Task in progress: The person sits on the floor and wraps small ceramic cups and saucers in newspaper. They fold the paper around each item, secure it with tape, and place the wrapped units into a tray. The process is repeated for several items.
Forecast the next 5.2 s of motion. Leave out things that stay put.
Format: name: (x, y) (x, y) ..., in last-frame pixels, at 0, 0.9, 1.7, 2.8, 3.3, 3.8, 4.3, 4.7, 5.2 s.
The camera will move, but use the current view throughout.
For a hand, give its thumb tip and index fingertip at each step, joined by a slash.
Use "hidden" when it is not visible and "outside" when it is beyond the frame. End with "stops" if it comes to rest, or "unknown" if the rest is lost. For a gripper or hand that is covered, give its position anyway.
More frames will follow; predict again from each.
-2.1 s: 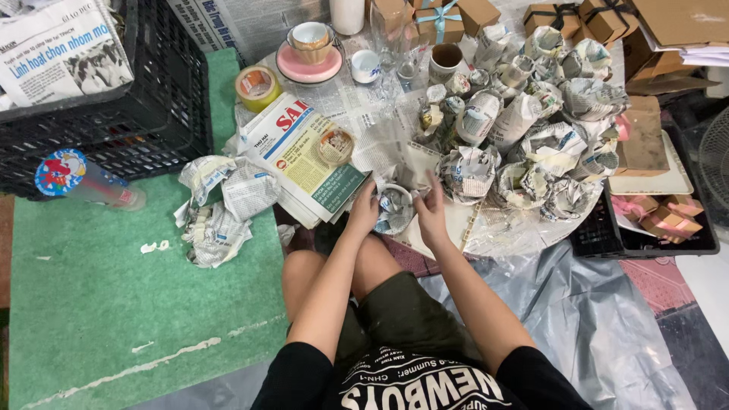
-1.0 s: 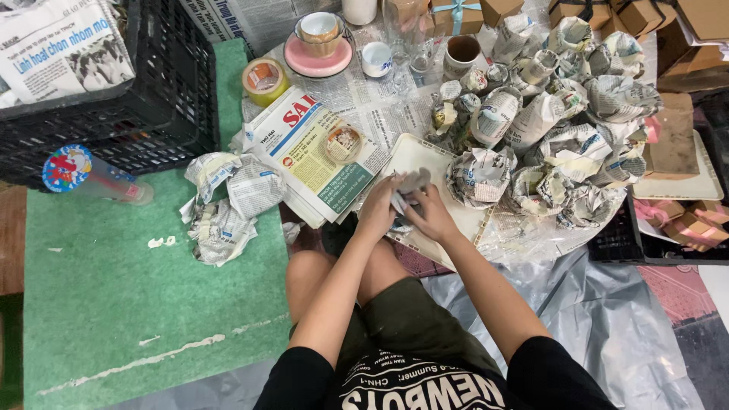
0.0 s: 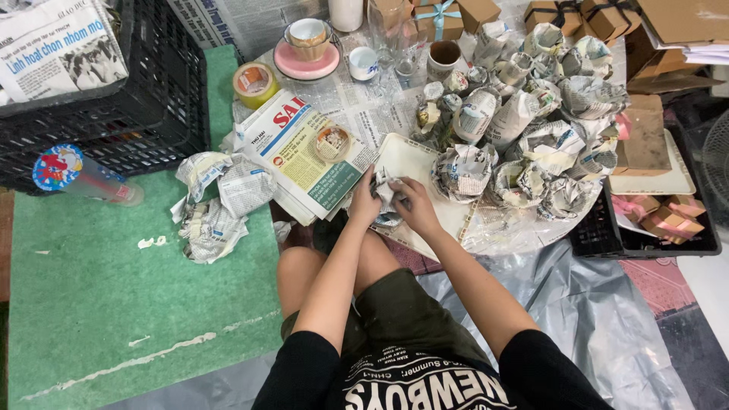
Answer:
left hand: (382, 192)/(369, 156) (374, 192)/(377, 177) (384, 197)/(374, 173) (369, 195)/(358, 187) (393, 190)/(388, 169) (389, 192)/(382, 185) (384, 203)/(374, 194) (388, 190)/(384, 186) (394, 202)/(385, 181)
right hand: (395, 203)/(391, 183) (390, 182)/(390, 176) (390, 189)/(387, 177) (404, 187)/(396, 173) (401, 187)/(396, 175) (399, 212)/(393, 179) (399, 201)/(402, 177) (399, 199)/(399, 181) (407, 187)/(405, 184)

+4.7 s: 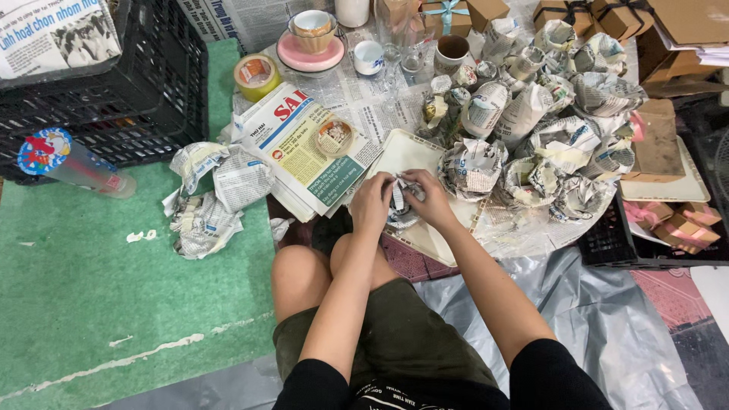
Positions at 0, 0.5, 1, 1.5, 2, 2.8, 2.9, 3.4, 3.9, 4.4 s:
left hand: (393, 184)/(389, 180) (399, 197)/(390, 174) (397, 193)/(391, 184) (399, 208)/(388, 179) (384, 183)/(376, 179) (385, 188)/(386, 169) (386, 189)/(387, 170) (384, 187)/(388, 171) (385, 187)/(388, 178) (386, 195)/(386, 181)
right hand: (404, 194)/(404, 176) (412, 182)/(410, 179) (414, 175)/(416, 172) (412, 171)/(413, 168) (411, 173)/(409, 169) (405, 184)/(401, 170) (405, 187)/(400, 169) (413, 191)/(402, 174) (412, 187)/(400, 178) (413, 184)/(403, 176)

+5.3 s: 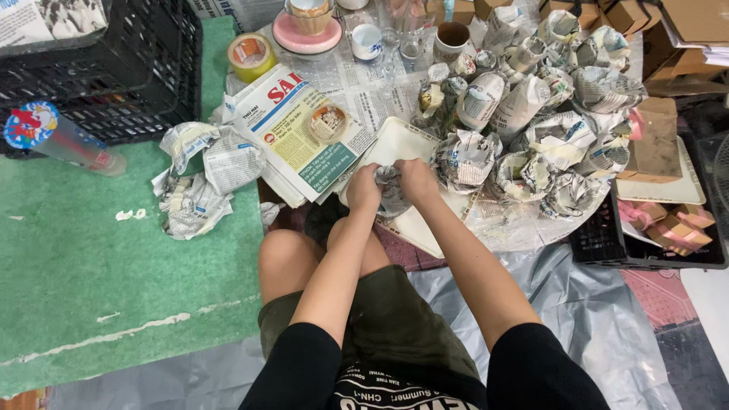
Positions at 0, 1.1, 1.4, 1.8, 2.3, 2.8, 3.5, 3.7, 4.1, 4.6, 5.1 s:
newspaper wrapping sheet: (391, 191) (391, 190) (389, 189) (392, 192) (395, 190) (396, 193) (394, 192) (386, 196) (373, 189) (397, 193) (392, 186)
beige masking tape roll: (328, 123) (328, 123) (328, 123) (328, 123) (328, 123) (328, 123) (328, 123) (328, 123) (325, 124) (367, 109) (430, 179)
left hand: (383, 185)/(380, 164) (379, 180)/(374, 170) (382, 179)/(375, 167) (379, 175)/(378, 160) (382, 179)/(387, 160) (389, 188)/(385, 162) (391, 185)/(382, 166) (383, 183)/(376, 170) (388, 187)/(380, 175) (400, 188)/(393, 167) (388, 170)/(385, 160)
right hand: (401, 177)/(397, 168) (402, 181)/(396, 165) (402, 178)/(398, 164) (413, 187)/(411, 169) (406, 190)/(423, 161) (414, 195)/(410, 185) (402, 204)/(400, 191) (381, 181)/(379, 161) (326, 150)/(316, 146) (365, 110)/(369, 104) (445, 154)/(453, 149)

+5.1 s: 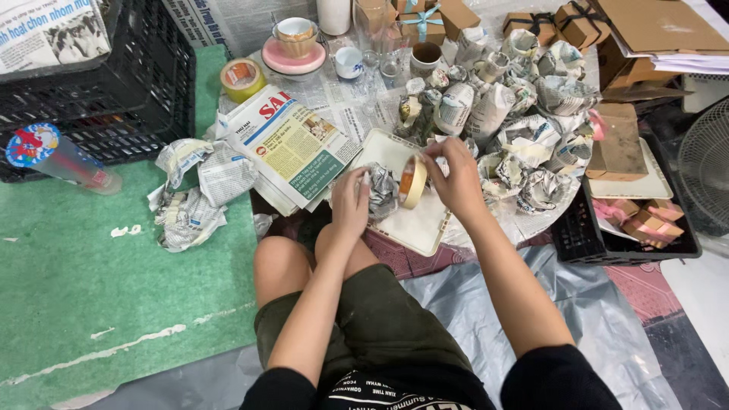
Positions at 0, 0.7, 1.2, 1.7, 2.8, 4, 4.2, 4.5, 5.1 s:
beige masking tape roll: (412, 182) (415, 196) (401, 206) (387, 197) (376, 200) (387, 206) (390, 196) (330, 141) (328, 165)
strip of masking tape: hidden (448, 194) (452, 206) (430, 212) hidden hidden hidden (455, 208) (442, 201)
left hand: (374, 178)/(370, 169) (422, 205)/(407, 185) (431, 222)/(428, 217) (422, 218)/(418, 214) (409, 217)/(403, 216) (405, 195)/(415, 171) (405, 190)/(408, 163) (342, 140)/(337, 123) (363, 183)/(350, 171)
right hand: (423, 158)/(430, 154) (469, 187)/(475, 187) (480, 205)/(497, 190) (442, 222)/(434, 194) (438, 225)/(424, 213) (418, 215)/(421, 211) (423, 207)/(423, 200) (456, 213)/(460, 209) (427, 215)/(450, 199)

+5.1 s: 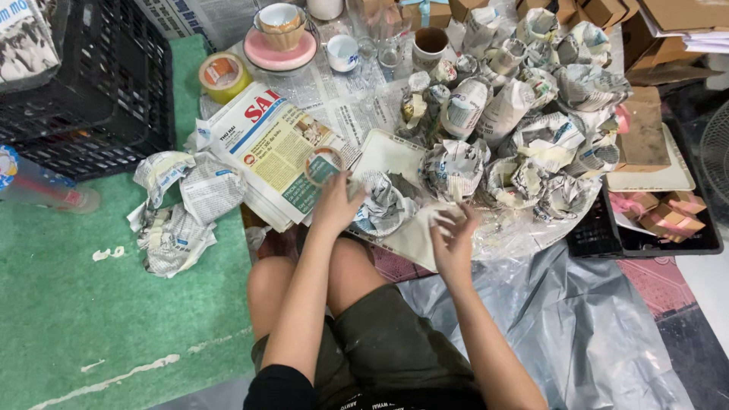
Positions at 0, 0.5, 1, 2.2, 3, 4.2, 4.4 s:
newspaper wrapping sheet: (383, 206) (374, 212) (372, 214) (372, 210) (371, 209) (365, 212) (365, 212)
crumpled newspaper scrap: hidden (377, 194) (378, 197) (373, 194) (377, 184) (369, 149) (378, 143)
strip of masking tape: (450, 210) (439, 203) (439, 193) (408, 174) (422, 153) hidden hidden
left hand: (361, 190)/(347, 176) (367, 206)/(366, 192) (373, 212)/(364, 211) (372, 202)/(368, 181) (361, 183)/(359, 179) (317, 154)/(306, 145) (357, 192)/(340, 171)
right hand: (434, 225)/(460, 207) (400, 222)/(438, 208) (401, 207)/(439, 193) (392, 211)/(409, 178) (401, 184)/(421, 160) (391, 157)/(408, 122) (391, 166)/(404, 126)

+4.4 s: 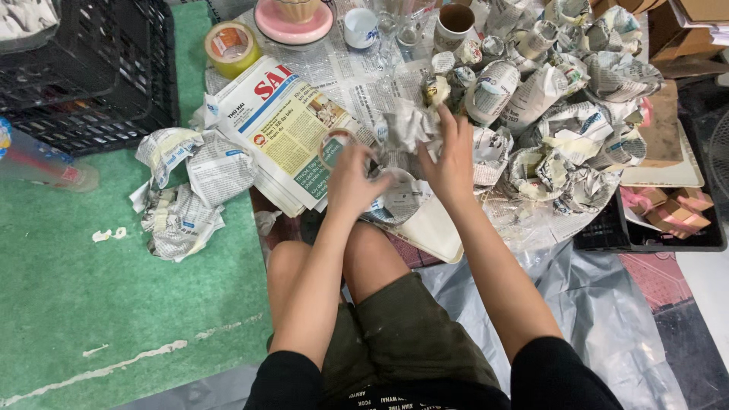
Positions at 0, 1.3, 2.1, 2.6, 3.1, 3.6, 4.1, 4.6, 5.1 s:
white ceramic cup: (396, 195) (389, 199) (382, 207) (399, 197) (398, 198) (395, 196) (390, 178) (373, 172) (377, 186)
newspaper wrapping sheet: (393, 199) (390, 228) (385, 219) (392, 212) (394, 212) (385, 212) (374, 206) (370, 204) (379, 213)
crumpled newspaper scrap: (410, 125) (410, 167) stops
strip of masking tape: hidden (388, 180) (383, 195) (451, 185) (482, 181) (427, 155) hidden hidden hidden
left hand: (380, 177)/(363, 153) (343, 239)/(362, 232) (343, 234)/(353, 222) (389, 196)/(389, 175) (386, 197)/(377, 170) (365, 207)/(368, 193) (344, 184)/(328, 176) (328, 160)/(332, 154) (351, 180)/(343, 163)
right hand: (420, 150)/(441, 108) (405, 225)/(395, 180) (399, 235)/(389, 201) (431, 231)/(453, 187) (441, 222)/(479, 187) (422, 197)/(433, 159) (413, 170)/(413, 131) (389, 161)/(400, 124) (377, 169)/(371, 131)

